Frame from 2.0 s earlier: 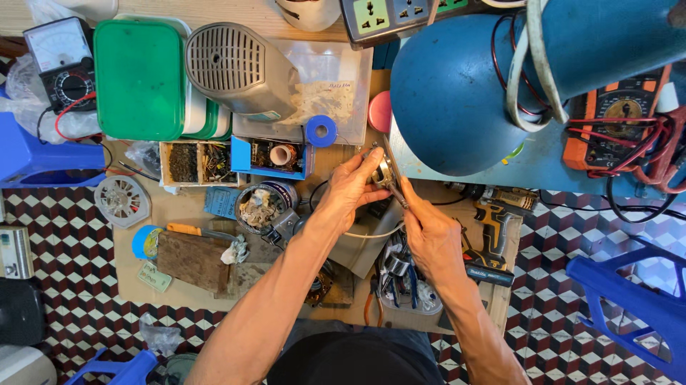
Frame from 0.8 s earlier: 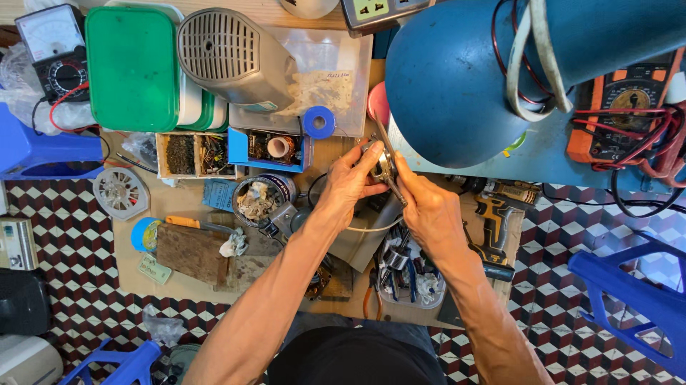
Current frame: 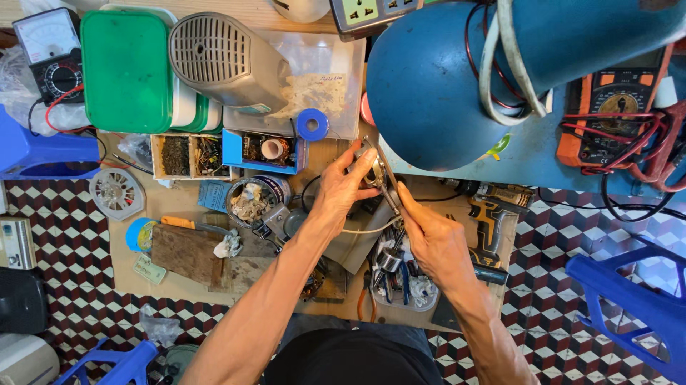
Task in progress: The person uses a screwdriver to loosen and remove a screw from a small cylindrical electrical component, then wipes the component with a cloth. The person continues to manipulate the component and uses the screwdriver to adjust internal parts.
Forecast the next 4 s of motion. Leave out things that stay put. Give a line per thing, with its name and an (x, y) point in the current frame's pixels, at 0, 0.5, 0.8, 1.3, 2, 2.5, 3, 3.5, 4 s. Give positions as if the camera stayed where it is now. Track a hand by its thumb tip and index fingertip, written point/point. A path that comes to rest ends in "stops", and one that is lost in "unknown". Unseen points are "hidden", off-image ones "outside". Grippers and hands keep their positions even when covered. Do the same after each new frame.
slim metal file tool: (390, 178) (383, 157) (382, 155) (392, 180) (388, 180) (381, 177) (386, 173) stops
right hand: (400, 205)/(397, 175) (402, 204)/(398, 176) (399, 202)/(397, 174) (404, 209)/(401, 178) (395, 208)/(396, 176) (391, 200)/(385, 166) (402, 203)/(396, 175) (409, 209)/(404, 181) (405, 201)/(399, 172)

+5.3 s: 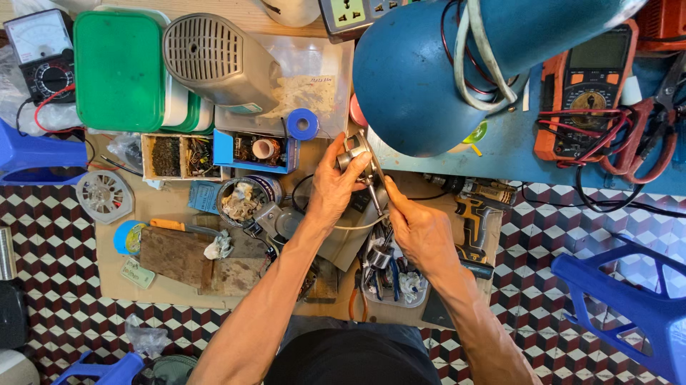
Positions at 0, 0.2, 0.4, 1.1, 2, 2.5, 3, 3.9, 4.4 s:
round metal motor housing: (355, 157) (357, 154) (357, 155) (359, 165) (361, 170) (361, 170) (362, 169) (363, 168) (359, 162)
slim metal file tool: (375, 164) (383, 168) (392, 174) (391, 177) (380, 166) (373, 161) (372, 157) (379, 173) (376, 164)
left hand: (366, 155)/(344, 133) (368, 155)/(344, 132) (369, 156)/(348, 131) (356, 149)/(348, 144) (355, 147)/(357, 149) (354, 144)/(362, 152) (354, 143)/(364, 155) (360, 147)/(358, 152) (361, 149)/(345, 149)

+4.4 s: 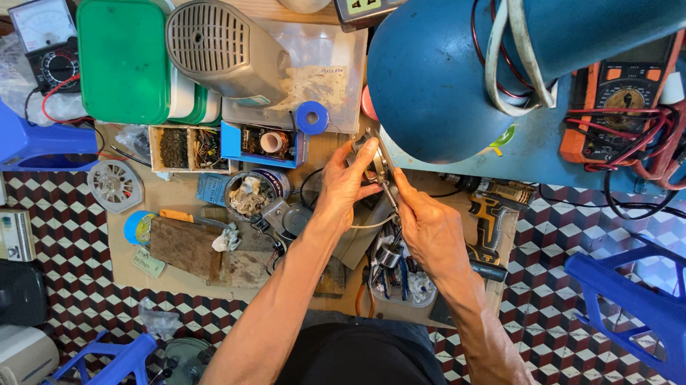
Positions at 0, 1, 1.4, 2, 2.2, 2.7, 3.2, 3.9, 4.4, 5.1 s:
round metal motor housing: (370, 157) (366, 152) (365, 149) (356, 146) (358, 145) (353, 137) (357, 133) (355, 134) (356, 140) (357, 143)
slim metal file tool: (388, 160) (386, 158) (388, 159) (379, 156) (382, 160) (379, 151) (379, 151) (377, 151) (385, 173) (384, 168)
left hand: (373, 144)/(356, 142) (375, 147)/(356, 130) (378, 154)/(364, 125) (370, 156)/(348, 123) (377, 162)/(353, 125) (372, 150)/(349, 109) (372, 145)/(351, 111) (373, 148)/(348, 110) (378, 158)/(349, 114) (381, 160)/(357, 113)
right hand: (404, 204)/(398, 172) (400, 204)/(397, 175) (400, 204)/(398, 174) (394, 200)/(391, 169) (395, 198)/(390, 167) (387, 190)/(386, 160) (389, 195)/(387, 164) (391, 198)/(389, 168) (393, 208)/(389, 175) (394, 204)/(389, 173)

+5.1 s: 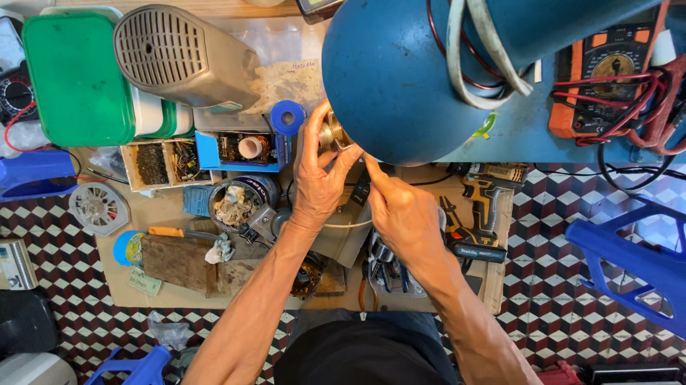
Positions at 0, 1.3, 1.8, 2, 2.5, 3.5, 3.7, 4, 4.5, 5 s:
round metal motor housing: (333, 133) (333, 127) (334, 123) (332, 128) (337, 130) (348, 162) (347, 163) (349, 167) (353, 155) (355, 152)
slim metal file tool: (364, 156) (361, 145) (364, 151) (358, 143) (362, 150) (358, 156) (360, 158) (358, 151) (372, 152) (370, 147)
left hand: (360, 148)/(329, 101) (357, 140)/(327, 96) (349, 131)/(324, 97) (344, 131)/(325, 105) (345, 126)/(331, 107) (345, 126)/(358, 144) (345, 128)/(357, 141) (349, 129)/(360, 142) (349, 116)/(362, 133) (353, 115)/(368, 131)
right hand: (379, 193)/(371, 161) (375, 182)/(368, 151) (375, 187)/(370, 156) (374, 187)/(370, 156) (373, 188)/(370, 155) (369, 191)/(368, 161) (372, 196)/(368, 162) (373, 194)/(367, 159) (383, 190)/(377, 155) (384, 182)/(376, 145)

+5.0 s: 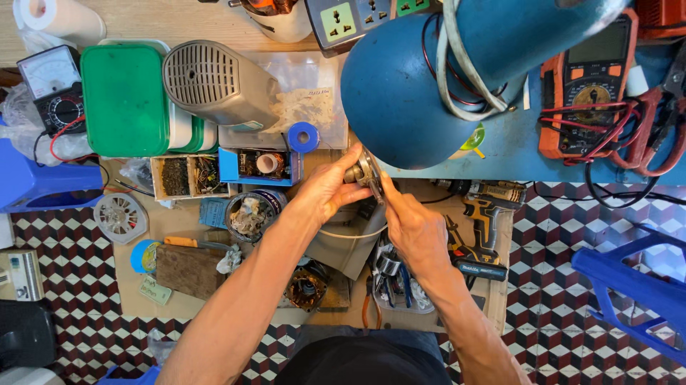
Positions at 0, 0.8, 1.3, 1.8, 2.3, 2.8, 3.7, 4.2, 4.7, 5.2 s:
round metal motor housing: (362, 173) (363, 182) (365, 202) (373, 207) (371, 207) (374, 211) (371, 207) (375, 206) (362, 189) (360, 188)
slim metal file tool: (376, 169) (387, 170) (381, 169) (380, 176) (379, 182) (379, 185) (378, 180) (383, 189) (370, 167) (374, 177)
left hand: (362, 140)/(374, 155) (368, 183)/(356, 158) (352, 194)/(361, 183) (361, 189)/(377, 193) (359, 186)/(376, 195) (362, 190)/(377, 196) (361, 186)/(378, 194) (372, 195)/(371, 187) (367, 191)/(352, 167) (368, 196)/(354, 166)
right hand: (388, 201)/(381, 167) (397, 210)/(396, 180) (394, 211)/(393, 179) (392, 214)/(390, 183) (394, 226)/(390, 191) (390, 225)/(384, 190) (397, 227)/(389, 196) (394, 226)/(391, 197) (389, 212)/(381, 179) (392, 222)/(385, 190)

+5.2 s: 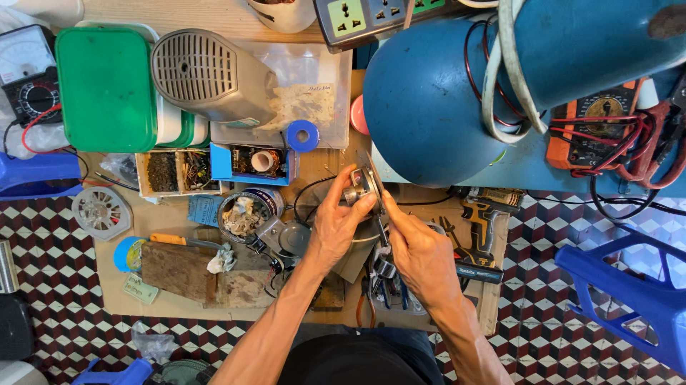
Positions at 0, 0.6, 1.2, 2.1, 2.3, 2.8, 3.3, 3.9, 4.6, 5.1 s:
round metal motor housing: (360, 188) (360, 182) (361, 173) (362, 195) (365, 202) (373, 212) stops
slim metal file tool: (376, 179) (373, 162) (382, 166) (395, 191) (397, 193) (396, 194) (391, 196) (394, 199) (392, 200) (389, 194)
left hand: (369, 198)/(354, 165) (374, 198)/(358, 160) (375, 193)/(356, 151) (374, 220)/(357, 174) (369, 219)/(357, 175) (384, 240)/(369, 194) (385, 240)/(371, 197) stops
right hand: (393, 225)/(387, 192) (390, 214)/(383, 182) (404, 211)/(397, 182) (411, 219)/(411, 201) (411, 223)/(408, 215) (405, 218)/(404, 203) (399, 223)/(398, 197) (404, 230)/(403, 204) (402, 229)/(400, 201) (402, 228)/(398, 198)

